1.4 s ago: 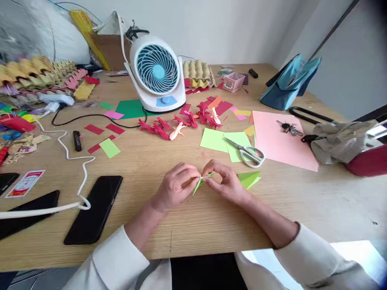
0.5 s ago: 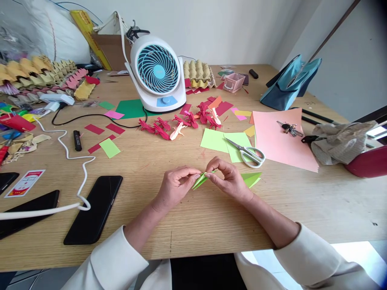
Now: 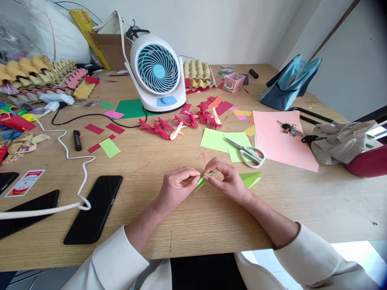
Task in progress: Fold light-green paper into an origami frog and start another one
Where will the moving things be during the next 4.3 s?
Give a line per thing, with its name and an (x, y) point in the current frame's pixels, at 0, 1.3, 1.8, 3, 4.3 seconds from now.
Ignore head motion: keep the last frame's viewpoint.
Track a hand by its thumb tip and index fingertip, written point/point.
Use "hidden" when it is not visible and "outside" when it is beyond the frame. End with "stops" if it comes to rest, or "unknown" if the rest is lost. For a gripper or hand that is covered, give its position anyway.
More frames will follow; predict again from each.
left hand: (198, 177)/(201, 180) (196, 171)/(197, 169) (195, 172)/(201, 172) (198, 173)/(199, 176) (198, 176)/(201, 179)

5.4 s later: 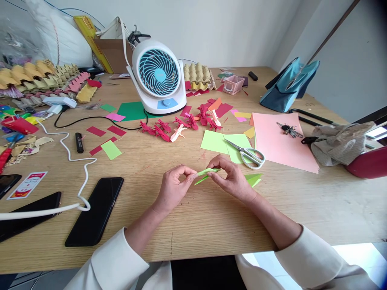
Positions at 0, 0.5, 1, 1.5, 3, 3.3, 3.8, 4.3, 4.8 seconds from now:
light-green origami frog in progress: (204, 174) (206, 174) (207, 165) (201, 174) (200, 173) (196, 171) stops
left hand: (197, 174)/(196, 179) (198, 175)/(196, 181) (207, 178)/(206, 184) (203, 176)/(198, 178) (201, 171)/(195, 181) (195, 168)/(189, 178) (202, 173)/(195, 179) (203, 174)/(196, 182) (197, 171)/(191, 184)
right hand: (208, 173)/(209, 172) (208, 172)/(212, 174) (204, 175)/(206, 180) (197, 181)/(208, 186) (197, 181)/(211, 184) (197, 183)/(207, 184) (197, 183)/(206, 184) (196, 185)/(208, 188) (197, 185)/(211, 188)

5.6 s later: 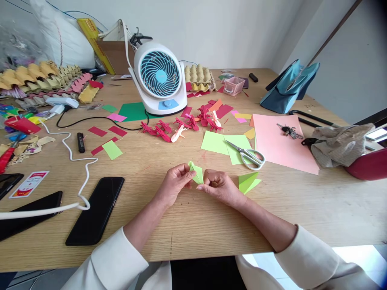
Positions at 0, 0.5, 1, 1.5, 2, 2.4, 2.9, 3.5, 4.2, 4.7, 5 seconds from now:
light-green origami frog in progress: (197, 173) (195, 175) (196, 177) (198, 178) (200, 181) (198, 186) (198, 186) (197, 187) (199, 185) stops
left hand: (198, 171)/(193, 176) (197, 171)/(193, 176) (197, 170)/(191, 171) (194, 174)/(198, 174) (201, 185)/(198, 179) (199, 190)/(201, 182) (199, 197)/(202, 181) (193, 187)/(198, 186) (196, 188)/(199, 188) (194, 191)/(202, 185) (195, 191)/(201, 186)
right hand: (197, 189)/(209, 191) (205, 176)/(205, 173) (205, 181)/(198, 175) (206, 177)/(202, 176) (207, 178)/(203, 180) (205, 184)/(203, 184) (205, 183)/(203, 186) (205, 185)/(202, 188) (205, 179)/(203, 181) (207, 175)/(204, 176) (209, 184)/(206, 189)

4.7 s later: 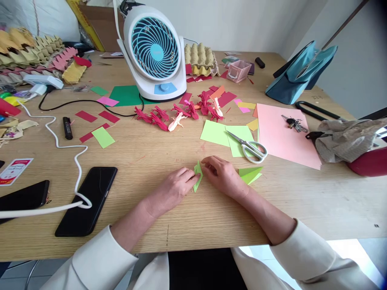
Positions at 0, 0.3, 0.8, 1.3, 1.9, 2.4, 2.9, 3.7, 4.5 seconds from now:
left hand: (192, 183)/(200, 178) (193, 184)/(199, 179) (193, 184)/(199, 179) (195, 183)/(201, 177) (193, 183)/(200, 177) (190, 183)/(198, 177) (191, 179)/(196, 176) (191, 170)/(192, 169) (190, 191)/(196, 173)
right hand: (206, 167)/(202, 168) (208, 177)/(205, 182) (211, 178)/(206, 182) (211, 179)/(207, 181) (210, 179)/(206, 180) (207, 180)/(206, 182) stops

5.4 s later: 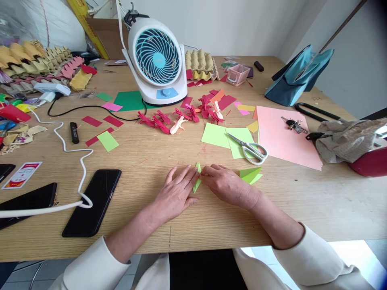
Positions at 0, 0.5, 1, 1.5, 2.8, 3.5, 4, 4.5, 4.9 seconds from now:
light-green origami frog in progress: (198, 177) (198, 176) (198, 180) (198, 179) (207, 166) (201, 173) (200, 172) (199, 162) (201, 163)
left hand: (196, 197)/(201, 174) (201, 202)/(202, 173) (203, 203)/(201, 174) (202, 201)/(201, 173) (206, 164)/(200, 160) (198, 163)/(191, 175) (197, 167)/(197, 170) (196, 158)/(192, 164) (198, 159)/(194, 165)
right hand: (207, 182)/(206, 184) (206, 180)/(204, 182) (206, 175)/(199, 170) (205, 174)/(198, 168) (205, 166)/(209, 170) (199, 175)/(208, 180) (197, 174)/(207, 180) (197, 163)/(203, 171) (200, 162)/(204, 171)

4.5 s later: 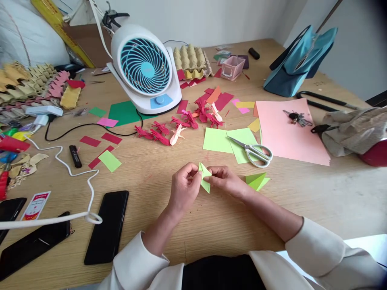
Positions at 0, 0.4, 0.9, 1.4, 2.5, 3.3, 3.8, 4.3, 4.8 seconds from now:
light-green origami frog in progress: (205, 177) (207, 177) (207, 179) (206, 181) (208, 177) (202, 175) (207, 188) stops
left hand: (201, 173)/(198, 180) (203, 173)/(200, 180) (201, 173)/(198, 182) (206, 171)/(199, 181) (208, 174)/(202, 182) (205, 171)/(201, 177) (209, 184)/(203, 188) (205, 190)/(208, 188) (196, 200)/(211, 193)
right hand: (203, 180)/(210, 184) (206, 178)/(211, 184) (205, 181)/(212, 186) (203, 182)/(209, 186) (209, 173)/(213, 178) (205, 182)/(211, 186) (219, 184)/(216, 186) (213, 189)/(206, 192) (213, 188)/(207, 188)

